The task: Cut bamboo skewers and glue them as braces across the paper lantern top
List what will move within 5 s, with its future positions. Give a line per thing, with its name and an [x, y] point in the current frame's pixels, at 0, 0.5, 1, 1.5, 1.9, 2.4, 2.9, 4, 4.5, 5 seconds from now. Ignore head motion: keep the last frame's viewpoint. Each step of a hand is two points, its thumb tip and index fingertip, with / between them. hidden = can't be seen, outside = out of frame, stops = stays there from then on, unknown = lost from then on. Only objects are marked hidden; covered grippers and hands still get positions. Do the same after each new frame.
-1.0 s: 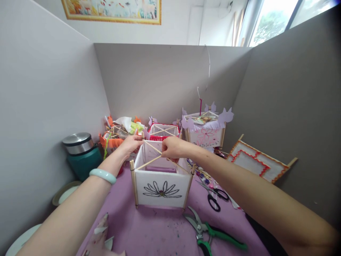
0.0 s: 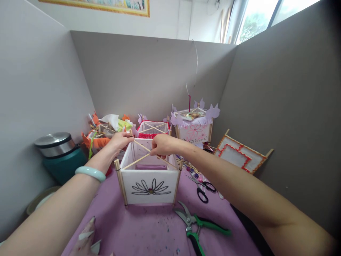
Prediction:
bamboo skewer: [152, 153] [153, 153] [151, 123] [108, 238] [111, 182] [108, 185] hidden [86, 157] outside outside
bamboo skewer: [148, 155] [148, 155] [148, 155] [148, 155] [148, 155] [148, 155] [148, 155] [158, 158] [149, 156] [150, 154]
left hand: [137, 140]/[134, 139] [138, 139]/[135, 140] [94, 118]/[94, 110] [115, 202]/[123, 190] [122, 172]/[121, 169] [120, 171]/[121, 163] unknown
right hand: [154, 155]/[157, 158] [157, 157]/[160, 161] [155, 129]/[155, 134] [196, 184]/[189, 188] [176, 191]/[174, 192] [176, 187]/[176, 192] [176, 192]/[175, 194] [155, 157]/[150, 157] [154, 156]/[151, 162] [153, 155]/[152, 159]

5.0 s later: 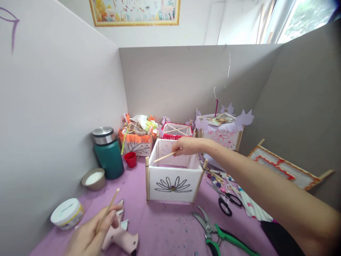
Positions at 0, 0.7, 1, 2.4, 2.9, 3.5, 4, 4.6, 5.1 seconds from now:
bamboo skewer: [100, 224] [69, 251] [97, 220] stops
pink hot glue gun: [117, 233] [117, 233] [117, 233] hidden [123, 195] [159, 180] [162, 180] [165, 180] [164, 181]
left hand: [114, 212]/[117, 222] [81, 238]/[83, 223] [118, 241]/outside unknown

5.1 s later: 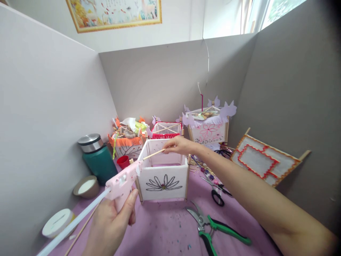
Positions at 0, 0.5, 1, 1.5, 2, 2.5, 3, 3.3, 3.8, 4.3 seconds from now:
pink hot glue gun: [122, 183] [117, 203] [113, 219] stops
right hand: [165, 153]/[163, 154] [166, 155]/[163, 155] [165, 155]/[164, 156] [164, 155]/[163, 156] [164, 155]/[162, 156] [164, 156]/[162, 157] [164, 156]/[163, 157] [164, 156]/[163, 157] [186, 129]/[185, 133] [181, 137]/[180, 140]

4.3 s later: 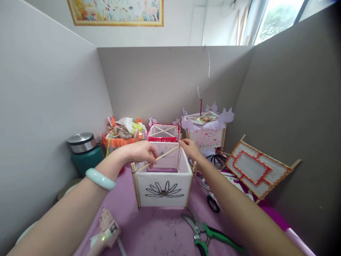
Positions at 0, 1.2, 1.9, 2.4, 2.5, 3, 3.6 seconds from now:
left hand: [155, 163]/[157, 164] [134, 161]/[138, 158] [137, 175]/[135, 173] stops
right hand: [179, 141]/[177, 144] [164, 158]/[161, 159] [161, 161]/[155, 160] [158, 160]/[155, 164] stops

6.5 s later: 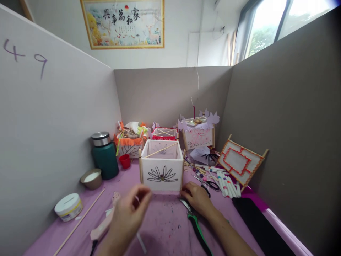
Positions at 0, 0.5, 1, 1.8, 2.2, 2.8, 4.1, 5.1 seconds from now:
bamboo skewer: [81, 220] [81, 220] [81, 220] [81, 220] [81, 220] [81, 220] [81, 220] [93, 218]
left hand: [153, 196]/[151, 198] [143, 157]/[143, 144] [145, 157]/[148, 146] [144, 158]/[146, 145] [144, 158]/[146, 146] [144, 156]/[145, 141] [129, 233]/[130, 221] [94, 215]/[95, 217]
right hand: [183, 191]/[183, 192] [183, 190]/[181, 191] [182, 190]/[181, 193] [182, 190]/[181, 194] [182, 190]/[181, 194] [182, 190]/[181, 193] [189, 181]/[187, 186] [190, 180]/[188, 184]

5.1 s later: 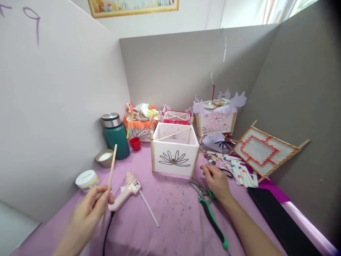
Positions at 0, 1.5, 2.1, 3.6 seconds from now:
bamboo skewer: [109, 193] [178, 126] [178, 129] [179, 131]
left hand: [109, 192]/[111, 193] [159, 118]/[156, 119] [161, 123]/[160, 120] [161, 126]/[160, 120]
right hand: [204, 167]/[201, 170] [178, 129]/[181, 132] [179, 135]/[183, 136] [180, 135]/[184, 137]

